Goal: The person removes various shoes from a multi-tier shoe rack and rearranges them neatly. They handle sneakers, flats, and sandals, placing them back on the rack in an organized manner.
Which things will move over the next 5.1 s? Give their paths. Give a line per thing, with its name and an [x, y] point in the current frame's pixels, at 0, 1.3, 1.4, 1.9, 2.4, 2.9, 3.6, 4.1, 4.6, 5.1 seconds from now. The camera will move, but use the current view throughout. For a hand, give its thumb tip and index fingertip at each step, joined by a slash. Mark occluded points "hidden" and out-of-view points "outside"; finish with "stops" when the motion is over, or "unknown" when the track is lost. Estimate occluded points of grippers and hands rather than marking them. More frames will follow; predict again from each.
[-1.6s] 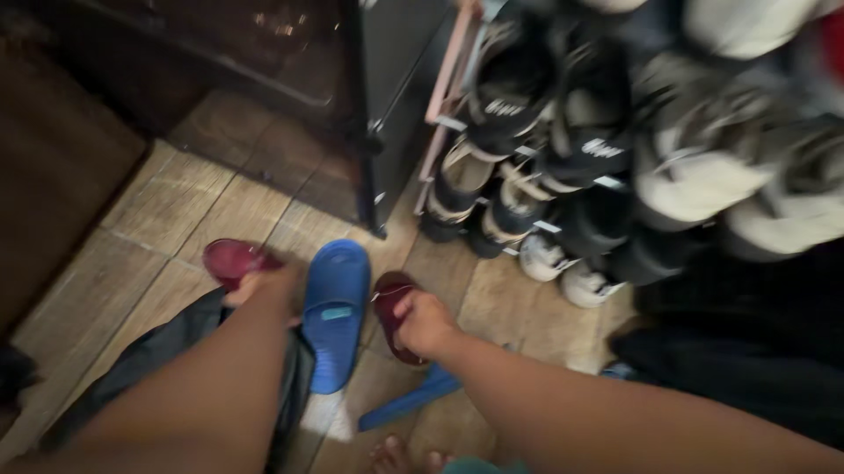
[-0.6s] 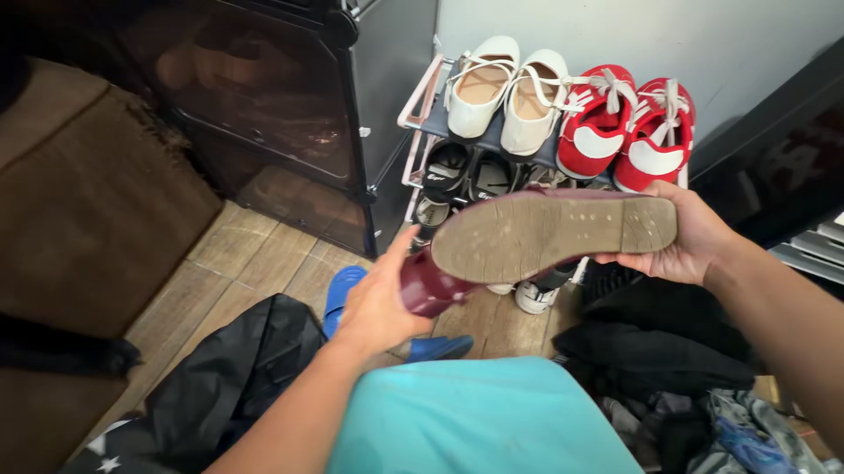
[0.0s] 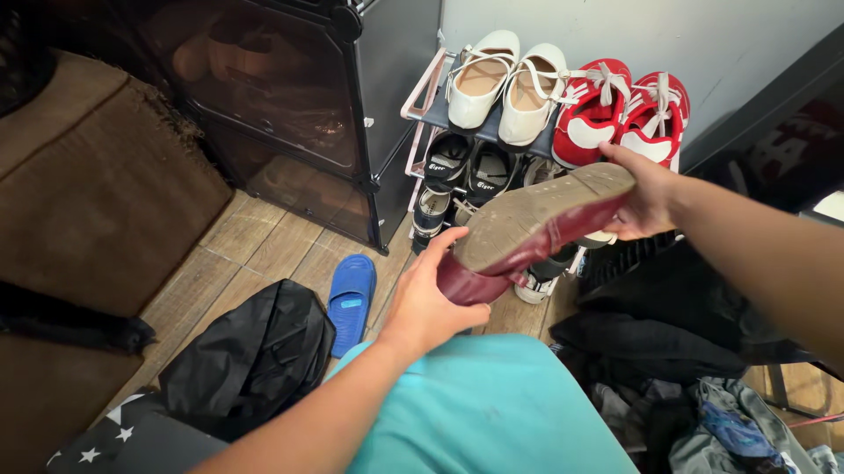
maroon loafer: [472, 282] [393, 256] [388, 209] [433, 90] [442, 110] [419, 102] [433, 106] stops
maroon loafer: [543, 219] [466, 138] [438, 84] [433, 34] [447, 48] [451, 52] [458, 41] stops
white strappy flat: [481, 80] [481, 80] [483, 79] [491, 74] [491, 84] [496, 78] [512, 76] stops
white strappy flat: [533, 95] [533, 95] [533, 95] [533, 95] [538, 82] [550, 83] [549, 82] [543, 76] [551, 67] [559, 148]
left hand: [485, 312]/[466, 231] [390, 195]/[397, 198] [383, 145]/[388, 156] [427, 58]/[406, 88] [435, 77]/[388, 99] [489, 118]/[475, 96] [518, 137]/[530, 89] [519, 96]/[530, 96] [551, 80]/[536, 62] [542, 169]/[533, 161]
right hand: [604, 143]/[575, 188] [556, 48]/[501, 85] [539, 19]/[496, 52] [486, 116]/[506, 102] [495, 129]/[514, 95] [542, 137]/[554, 102] [541, 138]/[531, 108] [519, 146]/[524, 106] [524, 166]/[525, 132] [508, 260]/[513, 225]

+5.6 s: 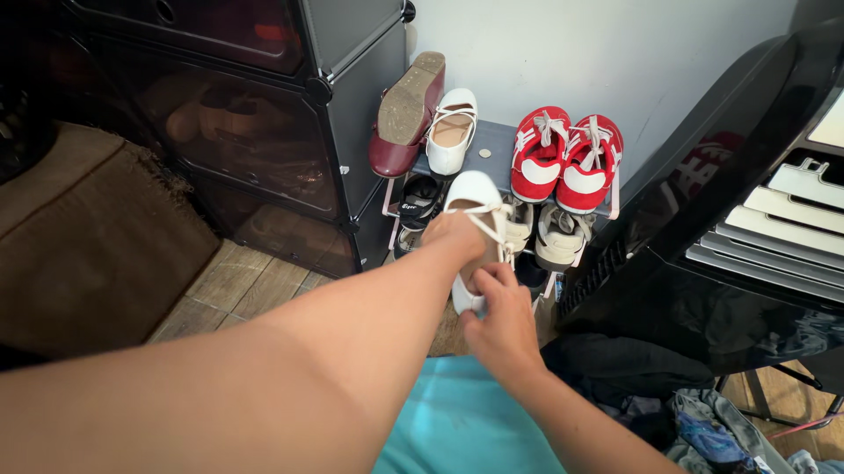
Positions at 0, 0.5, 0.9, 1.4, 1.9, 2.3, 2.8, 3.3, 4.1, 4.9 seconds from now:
white strappy flat: [477, 234] [476, 240] [462, 233] [456, 232] [453, 231] [469, 228] [472, 224] [485, 220] [529, 227] [502, 94]
left hand: [474, 236]/[463, 227] [459, 253]/[453, 247] [456, 251]/[441, 251] [452, 255]/[441, 255] [459, 249]/[428, 242] [463, 240]/[437, 226] [444, 222]/[438, 219] [479, 240]/[463, 214] [533, 255]/[526, 239] [501, 108]/[496, 102]
right hand: [470, 315]/[472, 291] [459, 318]/[465, 297] [444, 319]/[446, 288] [445, 323]/[445, 289] [452, 332]/[448, 293] [471, 248]/[515, 208] [487, 232]/[514, 204] [501, 229]/[530, 202] [550, 214]/[596, 209] [485, 135]/[506, 123]

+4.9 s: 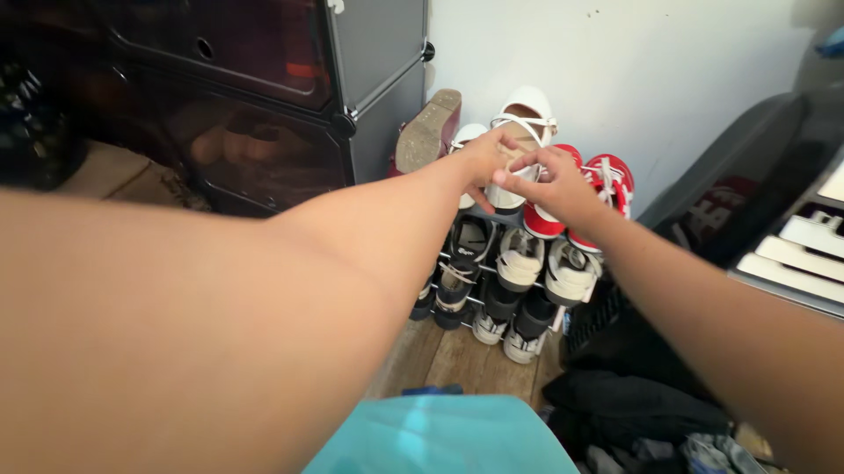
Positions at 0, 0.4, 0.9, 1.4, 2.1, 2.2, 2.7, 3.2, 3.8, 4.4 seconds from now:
white strappy flat: [467, 140] [475, 163] [465, 168] [468, 167] [479, 159] stops
white strappy flat: [520, 142] [515, 177] [514, 180] [509, 181] [520, 174] [519, 178] [526, 178] [517, 180] [526, 181] [526, 181]
red and white sneaker: [550, 198] [550, 198] [550, 198] [550, 198] [570, 190] [586, 186] [584, 191] [566, 195] [573, 199] [573, 199]
left hand: [519, 157]/[513, 150] [470, 195]/[472, 187] [449, 193]/[450, 187] [464, 212]/[470, 200] [516, 220]/[494, 197] [515, 222]/[497, 199] [524, 208]/[519, 200] [523, 181]/[504, 170] [407, 146]/[423, 160] [413, 142]/[432, 158]
right hand: [503, 183]/[523, 171] [504, 193]/[515, 181] [501, 205]/[518, 200] [486, 206]/[496, 204] [567, 234]/[590, 204] [580, 232]/[604, 201] [572, 238]/[595, 212] [571, 217]/[592, 192] [632, 206]/[609, 216] [633, 195]/[609, 201]

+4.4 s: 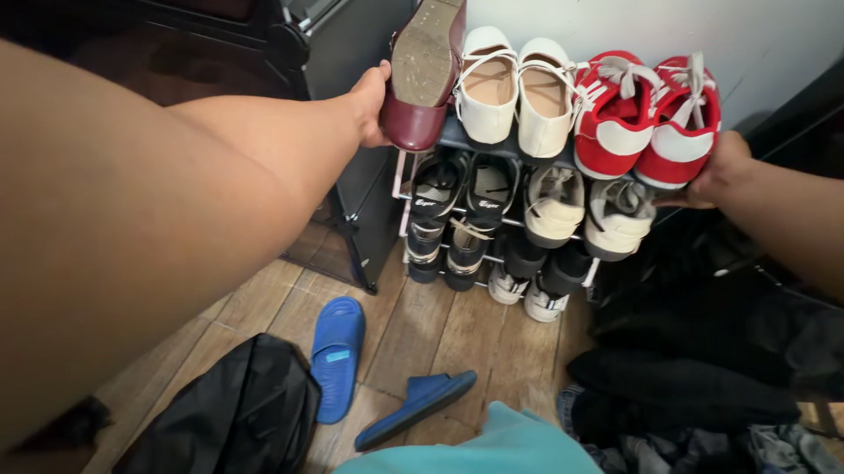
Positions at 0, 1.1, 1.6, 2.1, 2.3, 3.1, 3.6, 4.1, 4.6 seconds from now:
black Tiger sneaker: [437, 184] [421, 176] [421, 169] [428, 163] [428, 163] [432, 173] [431, 169] [422, 175] [422, 175]
black Tiger sneaker: [491, 188] [477, 178] [469, 171] [477, 169] [477, 169] [476, 182] stops
off-white chunky sneaker: [618, 219] [618, 219] [618, 219] [618, 219] [618, 219] [618, 219] [618, 219] [606, 215] [596, 206]
multi-tier shoe rack: [520, 221] [502, 200] [502, 200] [508, 205] [506, 210] stops
left hand: [386, 62]/[413, 86] [413, 213]/[404, 188] [417, 205]/[401, 169] [387, 154]/[397, 165] [384, 156]/[395, 170] [425, 176]/[427, 175] [413, 165]/[411, 172] [539, 256]/[535, 204] [533, 212]/[548, 197]
right hand: [699, 125]/[657, 136] [459, 216]/[483, 190] [476, 223]/[482, 202] [632, 210]/[608, 206] [627, 217]/[601, 210] [457, 209]/[479, 186] [455, 213]/[472, 200] [577, 246]/[616, 217] [574, 231]/[597, 221]

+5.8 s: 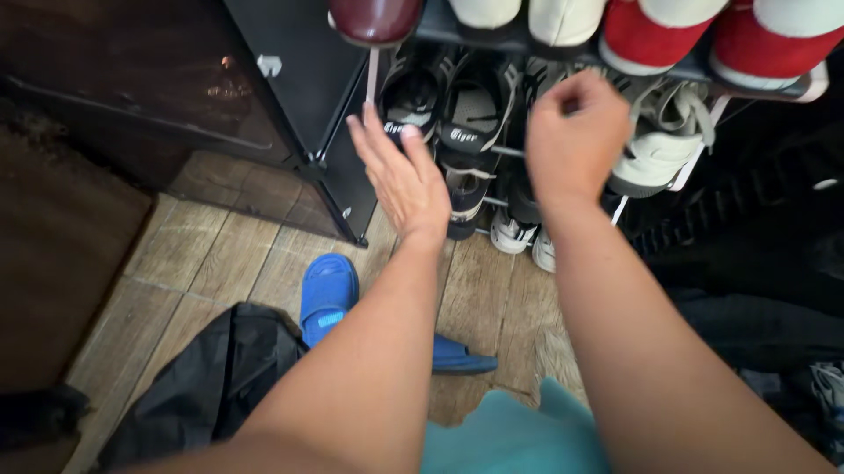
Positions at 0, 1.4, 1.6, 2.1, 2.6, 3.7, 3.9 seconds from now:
left hand: [412, 125]/[368, 98] [407, 191]/[420, 179] [406, 190]/[420, 181] [411, 195]/[417, 186] [524, 249]/[545, 200] [531, 208]/[552, 163] [529, 229]/[544, 171]
right hand: [553, 105]/[553, 106] [448, 211]/[462, 185] [446, 211]/[460, 186] [451, 211]/[466, 185] [583, 236]/[600, 190] [583, 212]/[612, 175] [591, 215]/[625, 175]

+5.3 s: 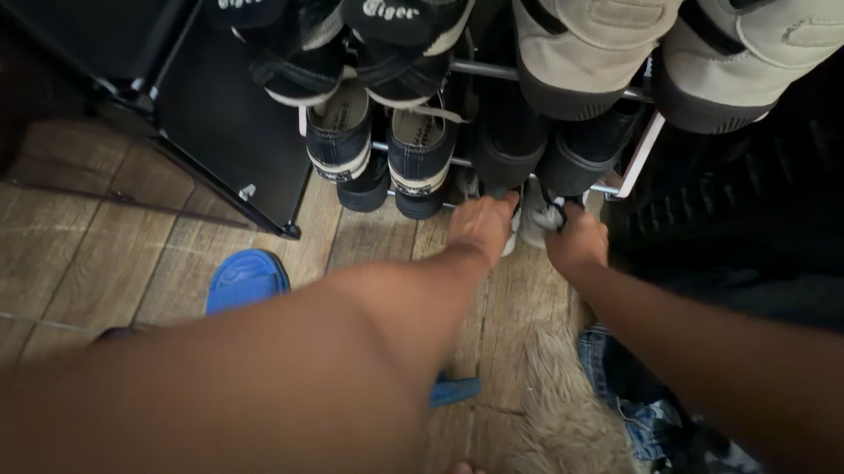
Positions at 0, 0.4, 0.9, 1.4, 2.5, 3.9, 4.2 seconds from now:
white sneaker with black stripes: [498, 217] [499, 216] [487, 232] [493, 213] [468, 211] stops
white sneaker with black stripes: [543, 215] [542, 213] [527, 221] [536, 214] [523, 216] stops
left hand: [496, 217]/[508, 206] [501, 209]/[513, 199] [484, 209]/[487, 205] [482, 208]/[486, 205] [362, 217]/[344, 175] [373, 197]/[329, 157] [341, 197]/[332, 140]
right hand: [551, 233]/[560, 206] [542, 226]/[558, 207] [513, 234]/[541, 209] [528, 219]/[557, 216] [426, 232]/[446, 179] [420, 209]/[442, 175] [530, 237]/[556, 205]

